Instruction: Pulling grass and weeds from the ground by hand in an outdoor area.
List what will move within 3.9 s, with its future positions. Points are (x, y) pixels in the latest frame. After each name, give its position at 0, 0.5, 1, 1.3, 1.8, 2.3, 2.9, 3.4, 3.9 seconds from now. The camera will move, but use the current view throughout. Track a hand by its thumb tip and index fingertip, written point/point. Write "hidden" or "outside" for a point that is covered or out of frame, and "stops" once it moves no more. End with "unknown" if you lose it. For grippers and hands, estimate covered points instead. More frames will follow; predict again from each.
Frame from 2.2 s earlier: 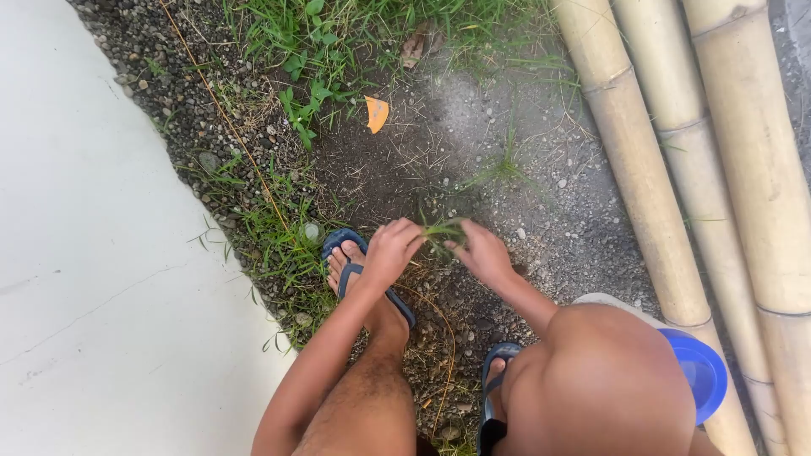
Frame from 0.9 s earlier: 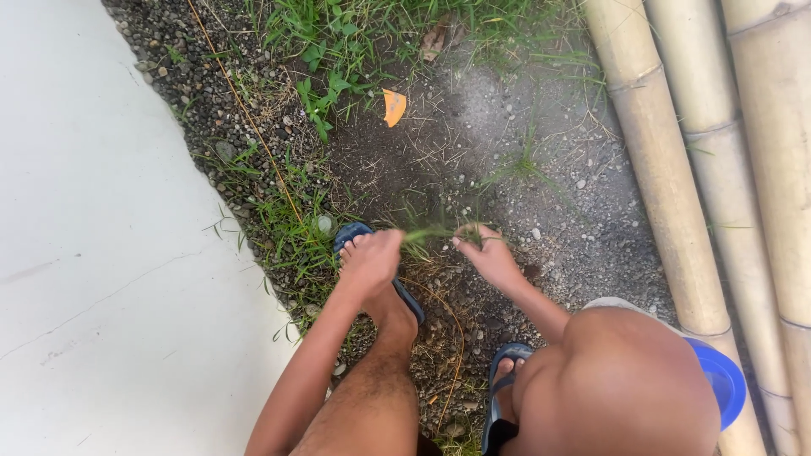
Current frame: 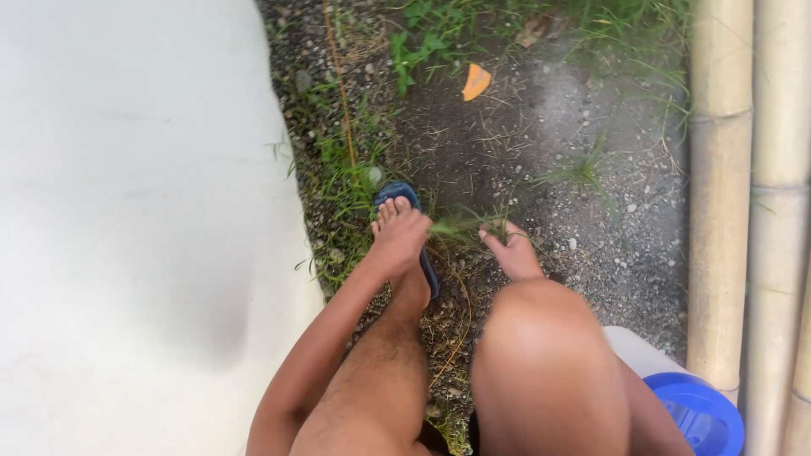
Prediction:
large bunch of green grass: (442, 228) (280, 258) (386, 247) (401, 247) (356, 273) (376, 261) (357, 264) (375, 264) (361, 264)
small bunch of green grass: (494, 227) (449, 226) (414, 236) (429, 224) (438, 241) (409, 242) (414, 252) (418, 235) (403, 237)
left hand: (432, 231)/(420, 216) (293, 268)/(294, 277) (380, 257)/(372, 234) (391, 256)/(381, 246) (357, 288)/(356, 271) (379, 274)/(355, 259) (355, 278)/(355, 268) (386, 273)/(367, 260) (359, 277)/(354, 260)
right hand: (482, 233)/(482, 228) (435, 235)/(434, 230) (414, 254)/(411, 243) (434, 237)/(427, 228) (435, 249)/(431, 238) (412, 261)/(407, 244) (418, 256)/(411, 251) (413, 241)/(412, 239) (407, 247)/(405, 244)

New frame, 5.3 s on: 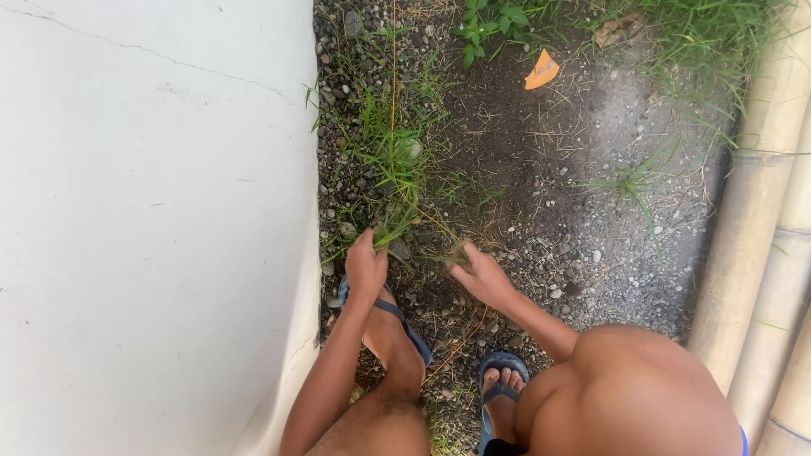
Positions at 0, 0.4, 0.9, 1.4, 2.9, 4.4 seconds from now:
large bunch of green grass: (390, 232) (355, 241) (415, 234) (389, 237) (366, 246) (403, 244)
small bunch of green grass: (457, 256) (457, 248) (457, 247) (465, 240) (464, 238) (599, 225)
thin orange cord: (432, 220) (432, 220) (432, 220) (432, 220) (432, 220) (588, 188)
left hand: (386, 247)/(376, 228) (369, 251)/(360, 236) (399, 236)/(404, 217) (385, 235)/(388, 225) (362, 270)/(352, 242) (387, 242)/(387, 228)
right hand: (450, 266)/(450, 258) (455, 254)/(447, 257) (458, 250)/(445, 255) (462, 244)/(452, 237) (457, 244)/(449, 234) (586, 212)/(597, 205)

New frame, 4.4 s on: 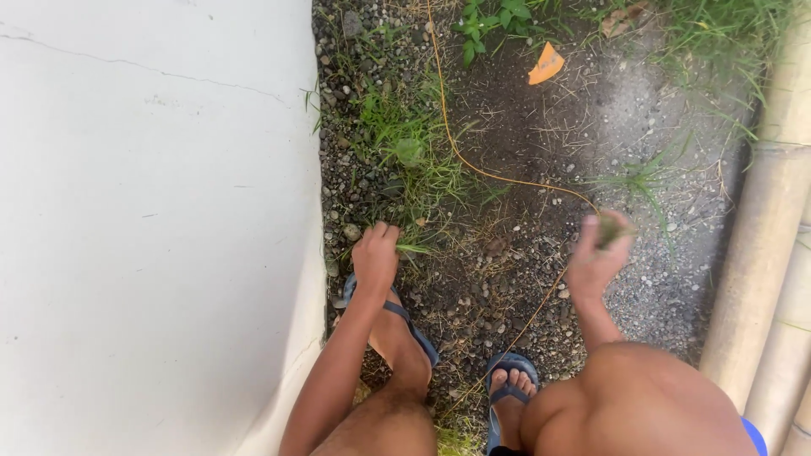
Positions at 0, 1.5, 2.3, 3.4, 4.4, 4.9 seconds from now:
large bunch of green grass: (409, 247) (451, 211) (419, 230) (412, 202) (425, 202) (425, 204)
small bunch of green grass: (608, 229) (467, 261) (479, 242) (448, 183) (444, 199) (449, 198)
thin orange cord: (585, 203) (552, 197) (552, 197) (478, 152) (532, 165) (532, 165)
left hand: (394, 246)/(394, 231) (447, 214)/(454, 171) (391, 218)/(405, 212) (405, 215)/(385, 179) (405, 200)/(414, 178) (404, 192)/(415, 184)
right hand: (594, 215)/(606, 209) (463, 271)/(456, 266) (472, 244)/(465, 242) (454, 185)/(451, 179) (437, 204)/(435, 204) (441, 201)/(434, 206)

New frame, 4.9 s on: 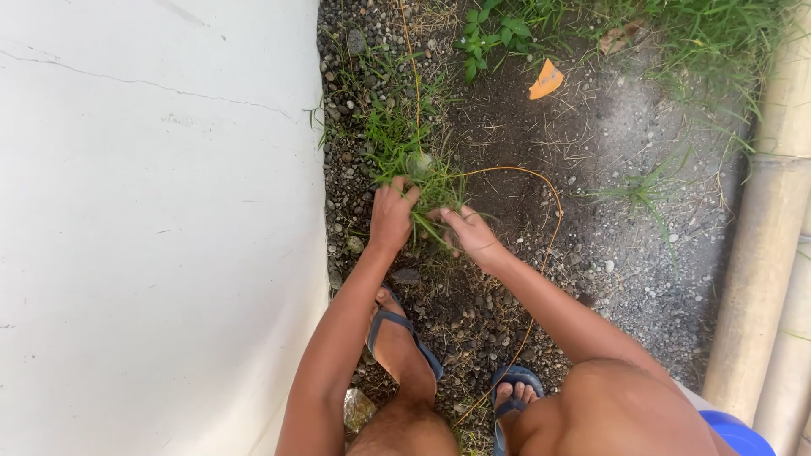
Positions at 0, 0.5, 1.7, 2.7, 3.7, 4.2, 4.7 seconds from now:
large bunch of green grass: (427, 213) (393, 244) (430, 190) (432, 223) (404, 160) (429, 223) (413, 171)
small bunch of green grass: (451, 206) (472, 218) (513, 167) (498, 224) (490, 231) stops
left hand: (406, 200)/(417, 192) (378, 229)/(371, 222) (415, 205)/(414, 182) (408, 224)/(421, 185) (377, 155)/(375, 142) (402, 230)/(407, 214) (384, 150)/(399, 122)
right hand: (444, 209)/(437, 214) (463, 225)/(453, 233) (513, 179)/(506, 178) (493, 230)/(478, 229) (487, 237)/(470, 239) (491, 237)/(475, 238) (494, 239)/(478, 241)

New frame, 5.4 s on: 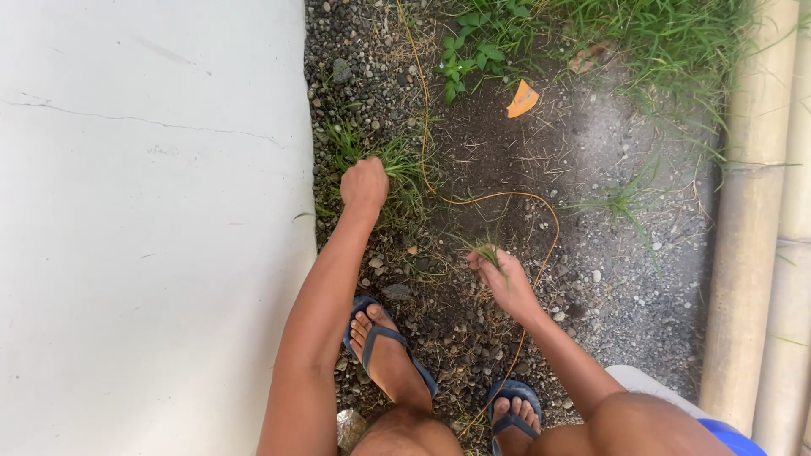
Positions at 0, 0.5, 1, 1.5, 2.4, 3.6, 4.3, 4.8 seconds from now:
large bunch of green grass: (395, 168) (426, 228) (394, 186) (392, 173) (450, 255) (359, 297) outside outside
left hand: (375, 170)/(369, 172) (412, 250)/(411, 234) (374, 195)/(371, 166) (368, 162)/(365, 158) (455, 263)/(455, 253) (377, 327)/(328, 293) outside outside/(410, 453)
right hand: (485, 259)/(471, 263) (479, 254)/(465, 258) (479, 257)/(464, 259) (496, 262)/(481, 263) (482, 259)/(474, 251) (489, 270)/(479, 257) (404, 257)/(383, 244) (357, 308)/(349, 279)

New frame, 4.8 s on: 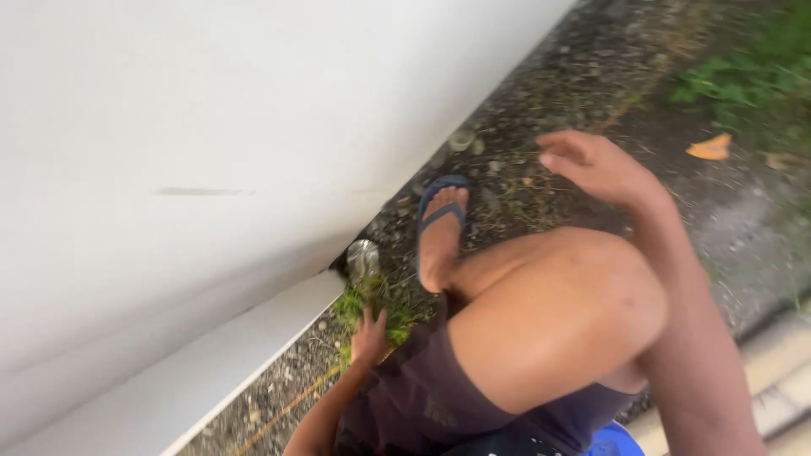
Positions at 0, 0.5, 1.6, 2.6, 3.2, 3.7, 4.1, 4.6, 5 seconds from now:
large bunch of green grass: (376, 304) (405, 242) (440, 227) stops
small weed sprigs: hidden hidden (575, 129) (576, 132) (571, 85) (530, 127) (533, 137) (519, 128) (545, 111)
left hand: (391, 345)/(385, 310) (377, 249)/(398, 234) (571, 155)/(575, 133) (591, 135)/(587, 128) (576, 94)/(582, 93) (530, 138)/(520, 132) (537, 144)/(518, 146) (520, 134)/(507, 148) (549, 106)/(548, 107)
right hand: (543, 160)/(538, 144) (703, 133)/(697, 117) (651, 190)/(649, 179) (594, 182)/(597, 184) (631, 174)/(628, 171) (627, 177)/(622, 174) (618, 181)/(614, 177) (627, 179)/(621, 176) (613, 179)/(608, 176)

